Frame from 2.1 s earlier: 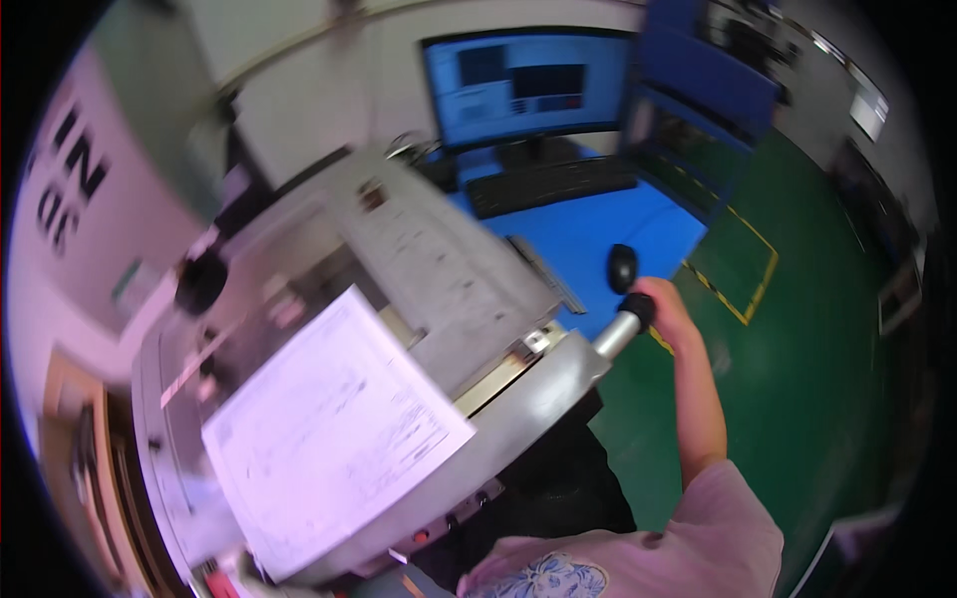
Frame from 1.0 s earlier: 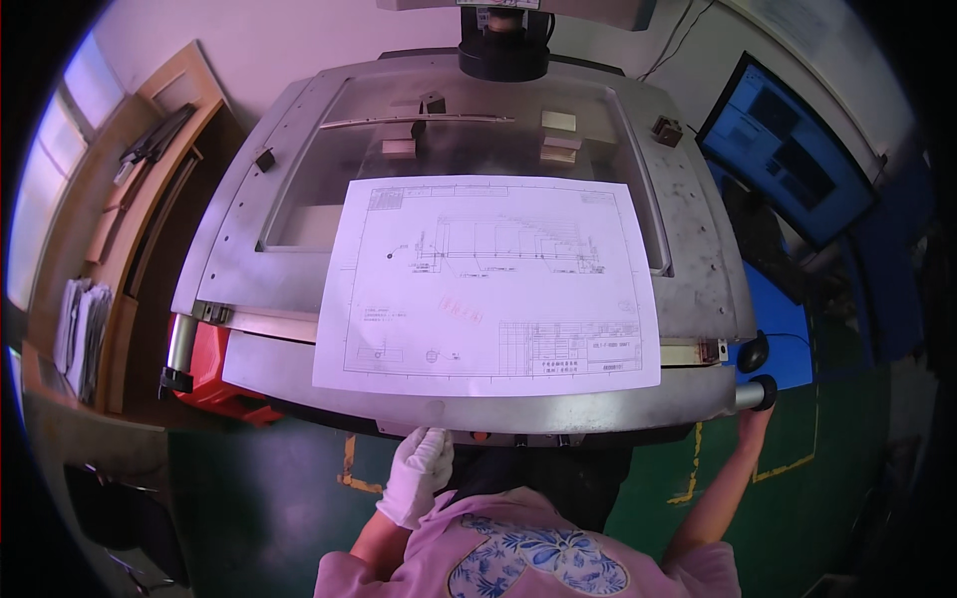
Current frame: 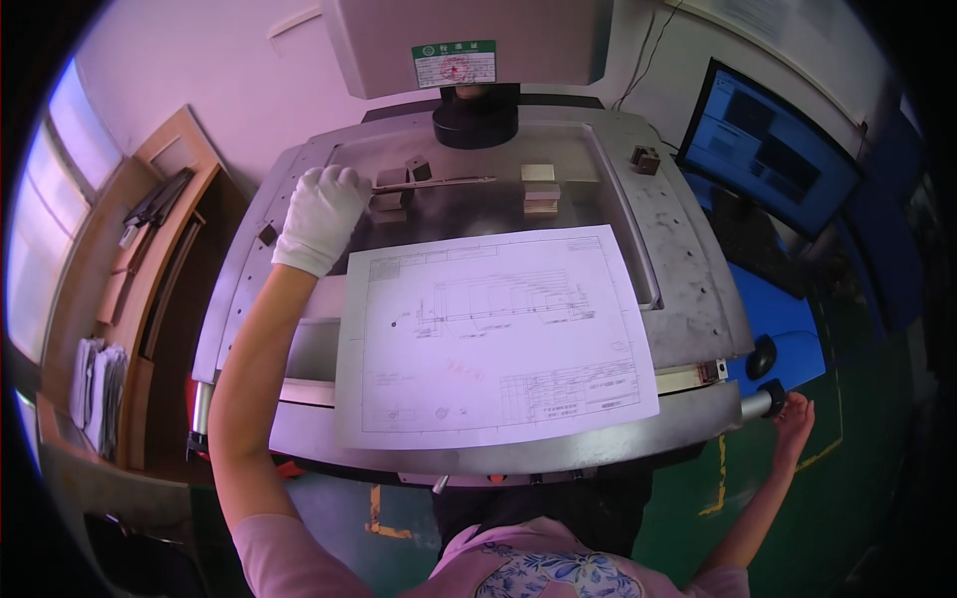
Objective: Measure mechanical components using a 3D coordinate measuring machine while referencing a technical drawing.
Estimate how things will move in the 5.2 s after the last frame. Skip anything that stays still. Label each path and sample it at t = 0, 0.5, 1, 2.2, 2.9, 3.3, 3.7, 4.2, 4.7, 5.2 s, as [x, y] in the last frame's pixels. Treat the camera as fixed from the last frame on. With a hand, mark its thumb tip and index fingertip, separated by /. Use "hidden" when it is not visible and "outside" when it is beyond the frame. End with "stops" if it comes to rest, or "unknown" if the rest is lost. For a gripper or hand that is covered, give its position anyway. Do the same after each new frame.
thin metal shaft: [411, 185] [413, 188] [399, 188] [394, 195] stops
black knob on silver shaft: [772, 399] [771, 400] [759, 395] [767, 394] [755, 405] stops
metal measuring stage with glass plate: [467, 247] [467, 247] [467, 247] [452, 253] [473, 227] [484, 233] [469, 238] stops
small silver lever: [440, 484] [440, 484] [440, 484] [440, 484] [440, 484] [440, 484] [430, 477] [455, 487] [463, 485] [463, 485]
left hand: [351, 198]/[357, 190] [350, 197]/[348, 196] [345, 203]/[346, 186] [184, 357]/[186, 357] [206, 333]/[204, 343] [349, 473]/[338, 472] [414, 481]/[413, 480] [455, 499]/[442, 507] [342, 484]/[356, 495] [185, 458]/[195, 448]
right hand: [811, 401]/[791, 395] [805, 393]/[785, 386] [796, 392]/[774, 387] [779, 381]/[766, 379] [736, 361]/[747, 334] [727, 361]/[738, 339] [742, 348]/[744, 328] [715, 357]/[726, 335] [776, 366]/[781, 347] [766, 369]/[752, 382]

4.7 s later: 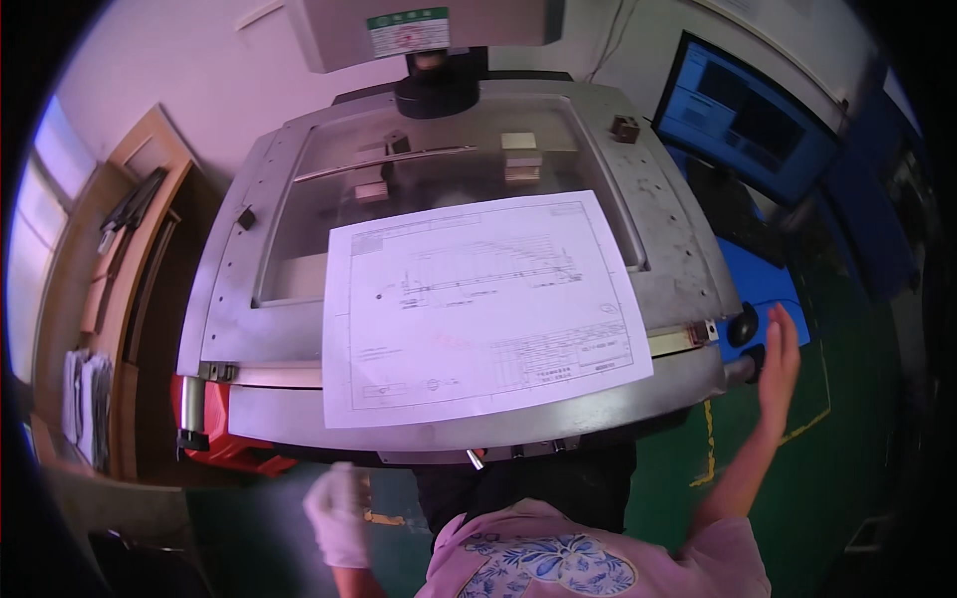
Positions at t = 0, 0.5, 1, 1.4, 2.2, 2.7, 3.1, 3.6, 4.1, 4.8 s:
black knob on silver shaft: [754, 363] [750, 362] [736, 367] [736, 364] [745, 370] [732, 368] [730, 370] [727, 367] [725, 365] [743, 370]
left hand: [342, 476]/[358, 486] [174, 467]/[182, 455] [171, 444]/[175, 428] [177, 446]/[186, 431] [187, 449]/[198, 452] [190, 464]/[191, 459] [189, 459]/[194, 451] unknown
right hand: [772, 323]/[775, 305] [761, 327]/[746, 341] [742, 354]/[729, 364] [750, 338]/[738, 353] [747, 337]/[740, 352] [738, 350]/[725, 363] [736, 355]/[725, 369] [733, 339]/[722, 354] [731, 338]/[720, 353] [771, 363]/[743, 362]

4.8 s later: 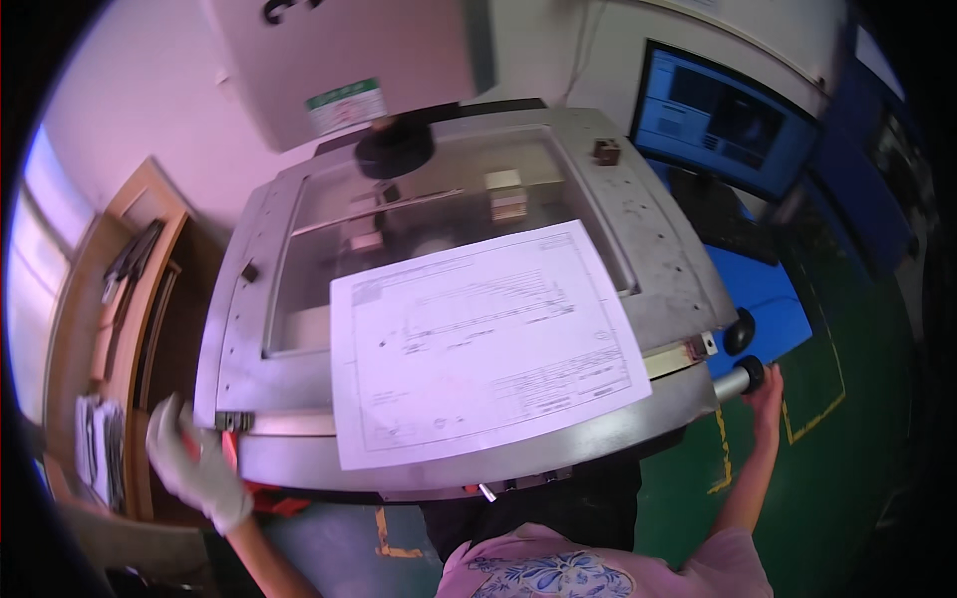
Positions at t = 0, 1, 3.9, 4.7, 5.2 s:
metal measuring stage with glass plate: [449, 251] [449, 251] [470, 247] stops
left hand: [184, 414]/[171, 403] [326, 230]/[327, 219] [263, 475]/[273, 490] [261, 444]/[245, 419] [264, 444]/[251, 415]
right hand: [777, 363]/[748, 366] [778, 396]/[750, 407] [617, 414]/[627, 385] [541, 494]/[595, 518] [591, 480]/[665, 467]

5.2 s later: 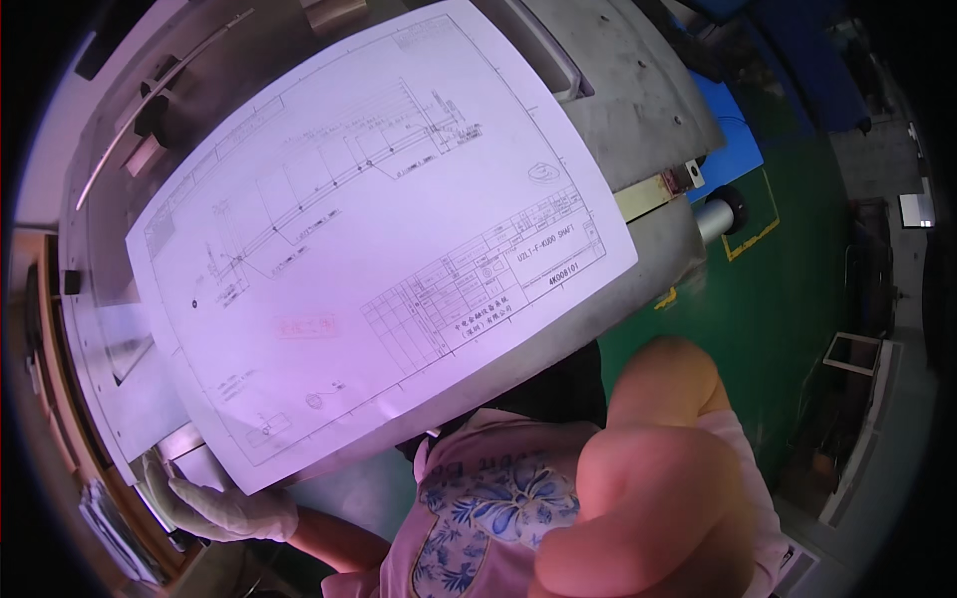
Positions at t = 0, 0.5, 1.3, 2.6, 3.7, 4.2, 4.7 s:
metal measuring stage with glass plate: [307, 90] [309, 91] [266, 120] [254, 116] [316, 57] stops
left hand: [172, 493]/[144, 461] [191, 495]/[152, 462] [182, 488]/[158, 460] [193, 480]/[172, 453] [236, 508]/[214, 492] [169, 471]/[163, 456] [195, 471]/[186, 474]
right hand: outside/[735, 587] [761, 513]/[777, 442] [597, 333]/[571, 311] [610, 219]/[592, 151] unknown

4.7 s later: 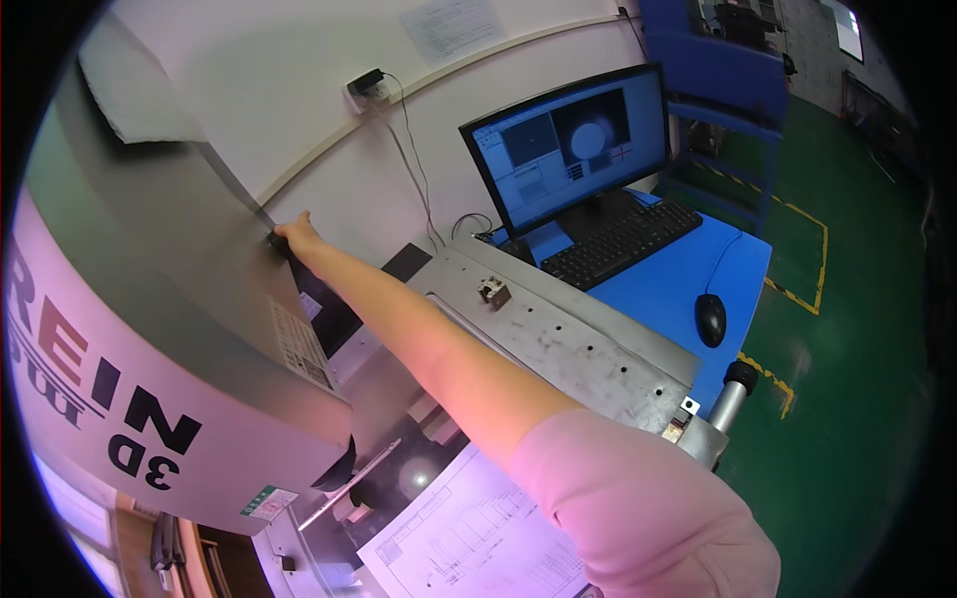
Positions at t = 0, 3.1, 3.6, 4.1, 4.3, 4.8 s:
right hand: [279, 227]/[285, 230] [290, 218]/[291, 217] [292, 232]/[293, 223] [328, 238]/[338, 218] [510, 237]/[500, 209] [759, 359]/[731, 342]

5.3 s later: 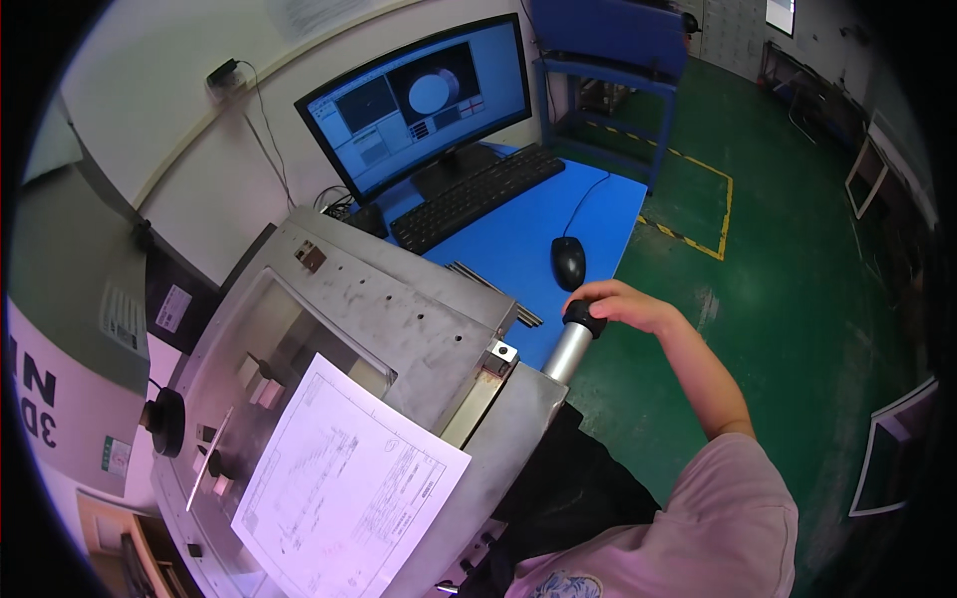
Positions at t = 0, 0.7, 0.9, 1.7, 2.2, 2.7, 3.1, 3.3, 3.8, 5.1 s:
right hand: [593, 314]/[567, 309] [596, 320]/[564, 309] [595, 321]/[565, 309] [592, 321]/[564, 310] [593, 321]/[564, 311] [588, 302]/[559, 296] [547, 278]/[561, 246] stops

